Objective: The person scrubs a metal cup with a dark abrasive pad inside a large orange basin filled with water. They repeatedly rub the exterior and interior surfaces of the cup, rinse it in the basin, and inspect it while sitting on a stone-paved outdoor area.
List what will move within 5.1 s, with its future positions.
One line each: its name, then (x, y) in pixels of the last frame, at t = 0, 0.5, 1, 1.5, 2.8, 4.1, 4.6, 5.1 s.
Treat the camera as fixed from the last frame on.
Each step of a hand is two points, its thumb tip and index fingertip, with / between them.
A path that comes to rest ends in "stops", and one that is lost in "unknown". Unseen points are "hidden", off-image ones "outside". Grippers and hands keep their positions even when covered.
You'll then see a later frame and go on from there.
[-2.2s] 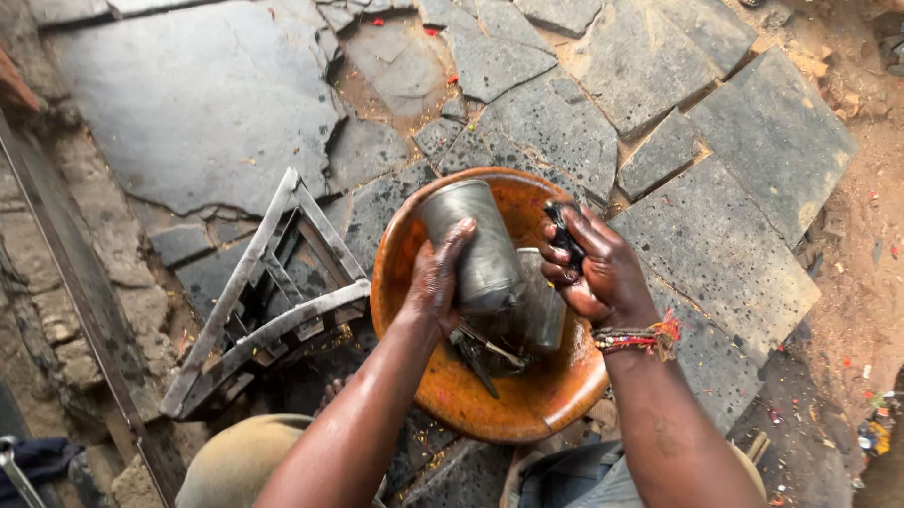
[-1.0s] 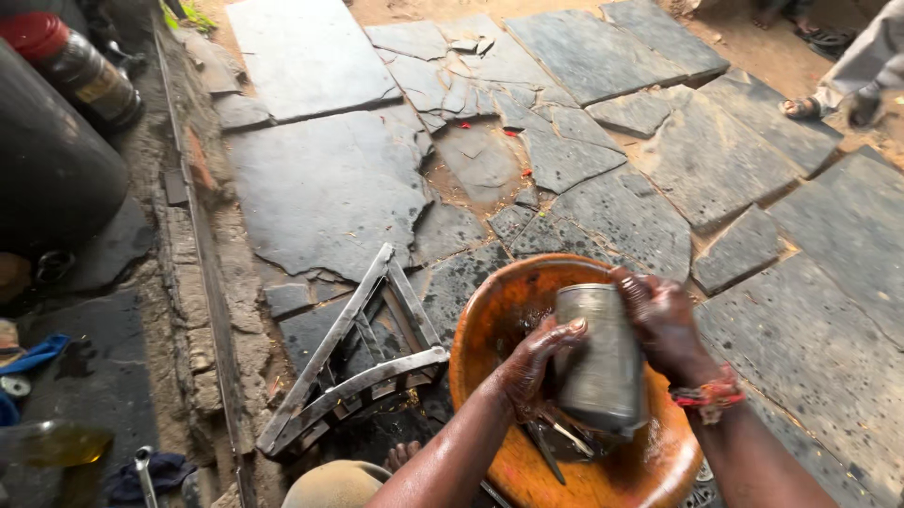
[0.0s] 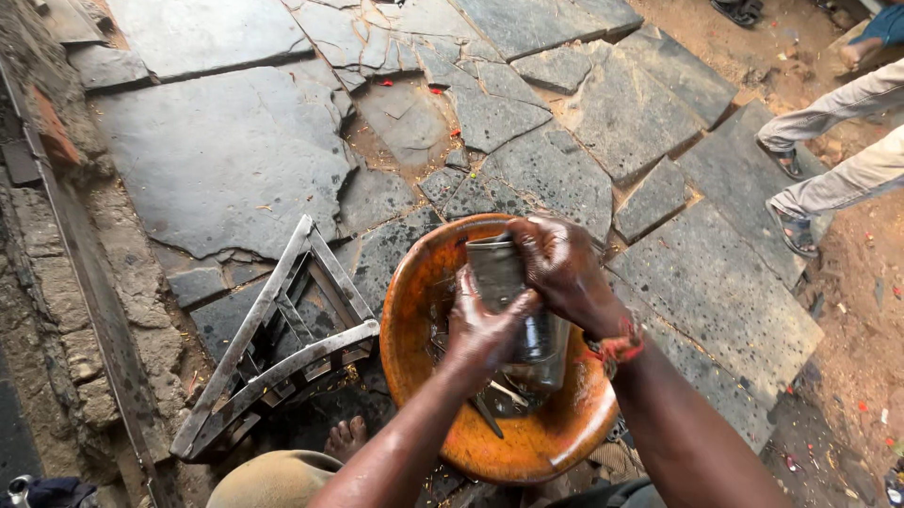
cylindrical steel cup: (508, 299) (471, 286) (486, 292) (520, 273) (520, 297) (505, 296) (512, 302) (458, 264)
dark wet rag: (506, 238) (507, 238) (521, 236) (558, 229) (541, 225) (534, 357) (556, 285) (508, 323)
left hand: (532, 294)/(492, 262) (476, 293)/(478, 289) (470, 289)/(466, 273) (494, 280)/(494, 264) (517, 289)/(512, 257) (500, 293)/(505, 265) (511, 307)/(513, 263) (440, 248)/(459, 244)
right hand: (521, 228)/(524, 244) (504, 287)/(517, 242) (517, 259)/(530, 219) (577, 246)/(529, 250) (551, 221)/(530, 220) (542, 359)/(536, 313) (541, 296)/(573, 244) (507, 325)/(509, 288)

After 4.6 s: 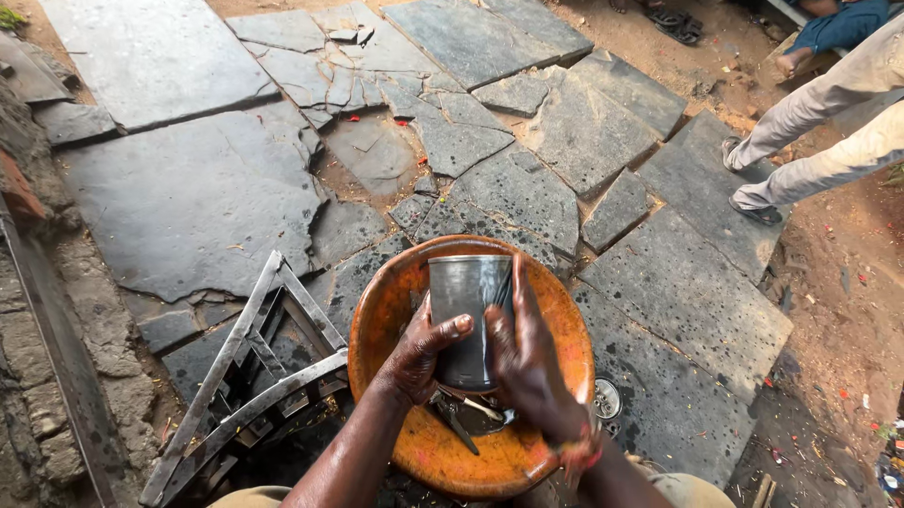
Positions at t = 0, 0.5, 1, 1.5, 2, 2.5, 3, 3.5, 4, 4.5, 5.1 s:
cylindrical steel cup: (469, 320) (421, 288) (415, 279) (400, 269) (421, 282) (468, 307) (449, 284) (451, 286) (495, 335) (503, 330) (519, 357)
dark wet rag: (504, 301) (472, 341) (447, 403) stops
small reddish-brown piece of sandpaper: hidden hidden hidden (510, 297) (505, 274) (521, 289) (527, 302) (533, 316) (540, 331) (530, 327) (555, 323)
left hand: (465, 324)/(470, 283) (400, 275)/(422, 269) (379, 262)/(412, 255) (375, 256)/(401, 248) (418, 280)/(419, 262) (442, 298)/(471, 284) (427, 281)/(445, 259) (402, 289)/(403, 264) (497, 340)/(482, 287) (521, 337)/(473, 286) (523, 359)/(506, 327)
right hand: (494, 312)/(521, 260) (472, 343)/(471, 307) (438, 350)/(434, 332) (489, 298)/(493, 289) (488, 279)/(489, 265) (493, 299)/(491, 275) (487, 330)/(480, 307) (497, 342)/(465, 306) (543, 323)/(509, 302) (539, 311)/(513, 298) (565, 309)/(520, 278)

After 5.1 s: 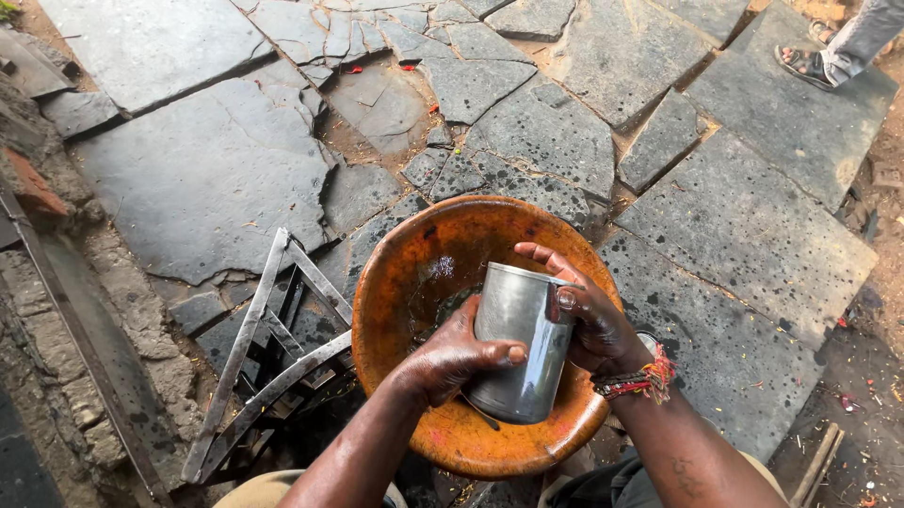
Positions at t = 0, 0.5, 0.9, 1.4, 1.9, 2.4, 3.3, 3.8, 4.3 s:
cylindrical steel cup: (520, 343) (526, 319) (529, 322) (515, 341) (518, 323) (514, 323) (501, 297) (502, 295) (505, 273)
small reddish-brown piece of sandpaper: (557, 306) (540, 302) (549, 318) (535, 306) (541, 282) (543, 277) (532, 288) (519, 307) hidden
left hand: (518, 353)/(508, 305) (526, 362)/(498, 285) (536, 382)/(514, 292) (518, 363)/(519, 295) (509, 346)/(512, 285) (512, 356)/(518, 294) (508, 354)/(473, 278) (521, 352)/(497, 283) (533, 347)/(485, 280)
right hand: (562, 294)/(517, 250) (541, 290)/(536, 217) (546, 312)/(536, 209) (529, 297)/(503, 216) (542, 275)/(510, 205) (545, 268)/(493, 212) (529, 278)/(498, 221) (511, 299)/(498, 241) (484, 304)/(521, 212)

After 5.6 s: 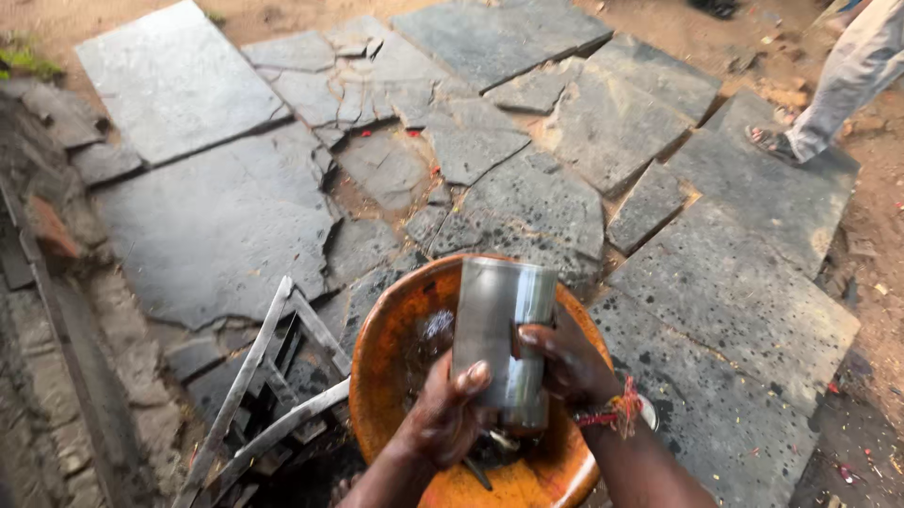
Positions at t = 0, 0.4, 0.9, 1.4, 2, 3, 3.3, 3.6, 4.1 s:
cylindrical steel cup: (503, 336) (502, 331) (489, 335) (506, 338) (501, 328) (467, 363) (446, 327) (456, 333) (478, 371)
small reddish-brown piece of sandpaper: (521, 341) (531, 341) (508, 356) (509, 360) (496, 343) (484, 398) (489, 394) (496, 390) (509, 404)
left hand: (493, 377)/(498, 339) (500, 377)/(500, 341) (485, 388)/(503, 350) (522, 403)/(491, 337) (533, 401)/(469, 332) (471, 320)/(442, 285) (444, 295)/(405, 281) (436, 292)/(413, 274) (457, 325)/(459, 287)
right hand: (527, 333)/(505, 304) (534, 326)/(504, 304) (499, 363)/(494, 291) (503, 348)/(509, 301) (501, 335)/(515, 290) (473, 388)/(462, 338) (444, 397)/(489, 309) (497, 378)/(466, 349) (511, 393)/(477, 342)

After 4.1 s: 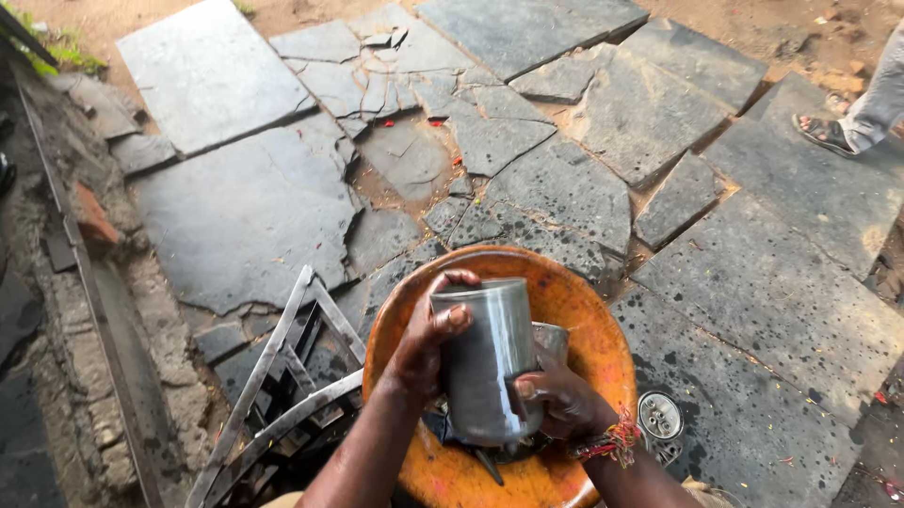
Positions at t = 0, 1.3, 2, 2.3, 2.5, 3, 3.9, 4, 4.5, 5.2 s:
cylindrical steel cup: (487, 360) (492, 323) (475, 319) (486, 369) (487, 376) (523, 332) (531, 323) (526, 317) (535, 334) (525, 328)
small reddish-brown piece of sandpaper: (520, 394) (506, 387) (505, 391) (504, 392) (504, 393) (534, 356) (553, 317) (549, 309) (559, 321) (543, 317)
left hand: (466, 314)/(470, 275) (485, 313)/(464, 272) (493, 309)/(444, 267) (477, 339)/(466, 285) (467, 335)/(475, 285) (525, 360)/(458, 294) (521, 364)/(516, 326) (543, 374)/(495, 313) (538, 383)/(514, 327) (535, 394)/(488, 326)
right hand: (521, 383)/(490, 331) (511, 377)/(483, 322) (458, 386)/(506, 300) (487, 397)/(490, 311) (507, 384)/(479, 334) (530, 348)/(517, 316) (563, 306)/(549, 273) (554, 299)/(569, 258) (560, 307)/(558, 250) (544, 303)/(558, 254)

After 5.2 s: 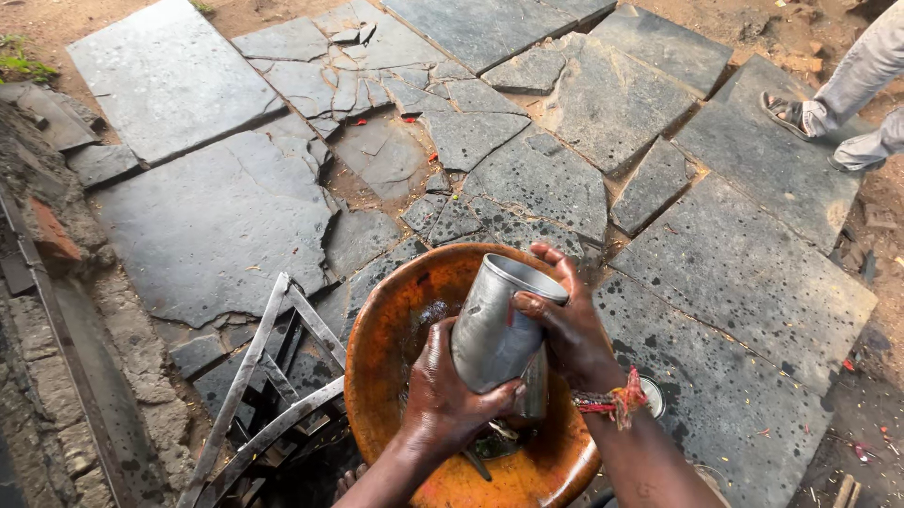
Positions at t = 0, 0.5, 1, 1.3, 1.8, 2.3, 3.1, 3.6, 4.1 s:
cylindrical steel cup: (503, 322) (497, 324) (503, 334) (511, 399) (506, 381) (503, 382) (496, 343) (504, 356) (502, 391)
small reddish-brown piece of sandpaper: (520, 310) (484, 334) (504, 341) (546, 346) (536, 354) (525, 369) hidden hidden (522, 355)
left hand: (516, 388)/(466, 323) (526, 382)/(480, 314) (525, 404)/(483, 324) (491, 428)/(521, 361) (501, 414)/(495, 340) (511, 427)/(495, 344) (523, 408)/(484, 322) (523, 403)/(489, 324) (507, 414)/(508, 353)
right hand: (519, 297)/(532, 245) (478, 321)/(525, 251) (496, 329)/(521, 256) (546, 325)/(476, 286) (538, 337)/(492, 276) (517, 360)/(483, 279) (473, 370)/(505, 275) (491, 352)/(512, 274) (518, 342)/(478, 291)

